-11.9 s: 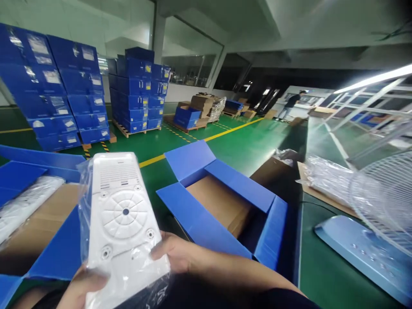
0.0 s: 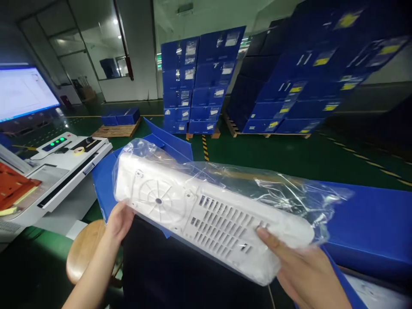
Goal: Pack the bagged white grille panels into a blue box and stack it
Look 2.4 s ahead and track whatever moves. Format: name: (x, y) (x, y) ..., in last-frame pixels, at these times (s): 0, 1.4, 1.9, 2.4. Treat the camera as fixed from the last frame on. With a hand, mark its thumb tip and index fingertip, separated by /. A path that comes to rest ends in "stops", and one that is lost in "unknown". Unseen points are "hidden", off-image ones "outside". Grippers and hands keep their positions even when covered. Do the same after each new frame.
bagged white grille panel: (209, 215) (269, 285) (297, 279) (336, 290)
right hand: (258, 225)/(252, 210) outside outside outside/(305, 291)

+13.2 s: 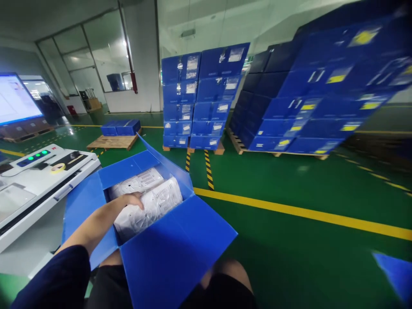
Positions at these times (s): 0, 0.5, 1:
bagged white grille panel: (149, 209) (139, 216) (115, 234)

